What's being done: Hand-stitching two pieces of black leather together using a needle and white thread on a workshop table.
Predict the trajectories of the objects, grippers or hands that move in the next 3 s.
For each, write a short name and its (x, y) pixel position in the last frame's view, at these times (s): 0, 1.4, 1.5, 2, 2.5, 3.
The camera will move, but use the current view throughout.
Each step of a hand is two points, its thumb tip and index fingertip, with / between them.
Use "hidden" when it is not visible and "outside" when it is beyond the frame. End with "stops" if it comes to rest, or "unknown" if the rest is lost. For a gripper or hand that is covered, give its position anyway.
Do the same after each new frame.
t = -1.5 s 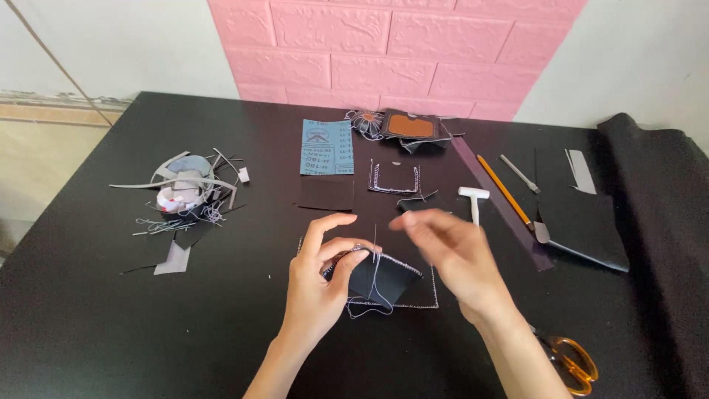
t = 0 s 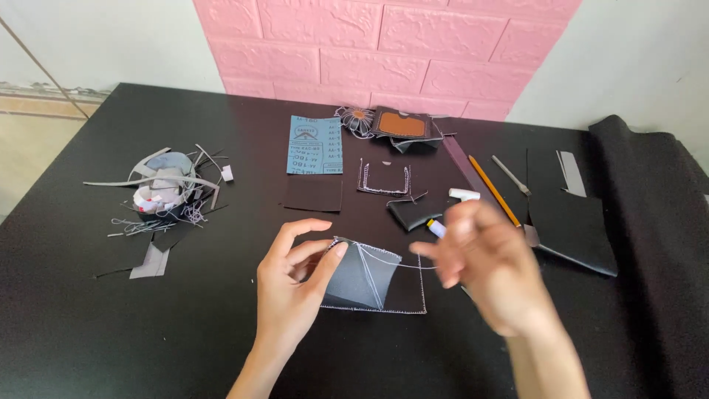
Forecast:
small black leather piece with white stitching: (361, 277) (335, 304) (329, 304) (332, 313) (345, 313) (347, 317)
needle with white thread: (408, 266) (492, 263) (492, 263) (501, 272) (381, 296) (378, 289)
left hand: (343, 246)/(331, 229) (336, 256)/(352, 246) (335, 257)/(352, 249) (338, 274)/(365, 276) (355, 271)/(375, 269) (360, 275)/(377, 271)
right hand: (457, 222)/(456, 232) (691, 208)/(683, 210) (692, 211)/(691, 211) (691, 218)/(695, 225) (393, 292)/(385, 276) (388, 283)/(389, 296)

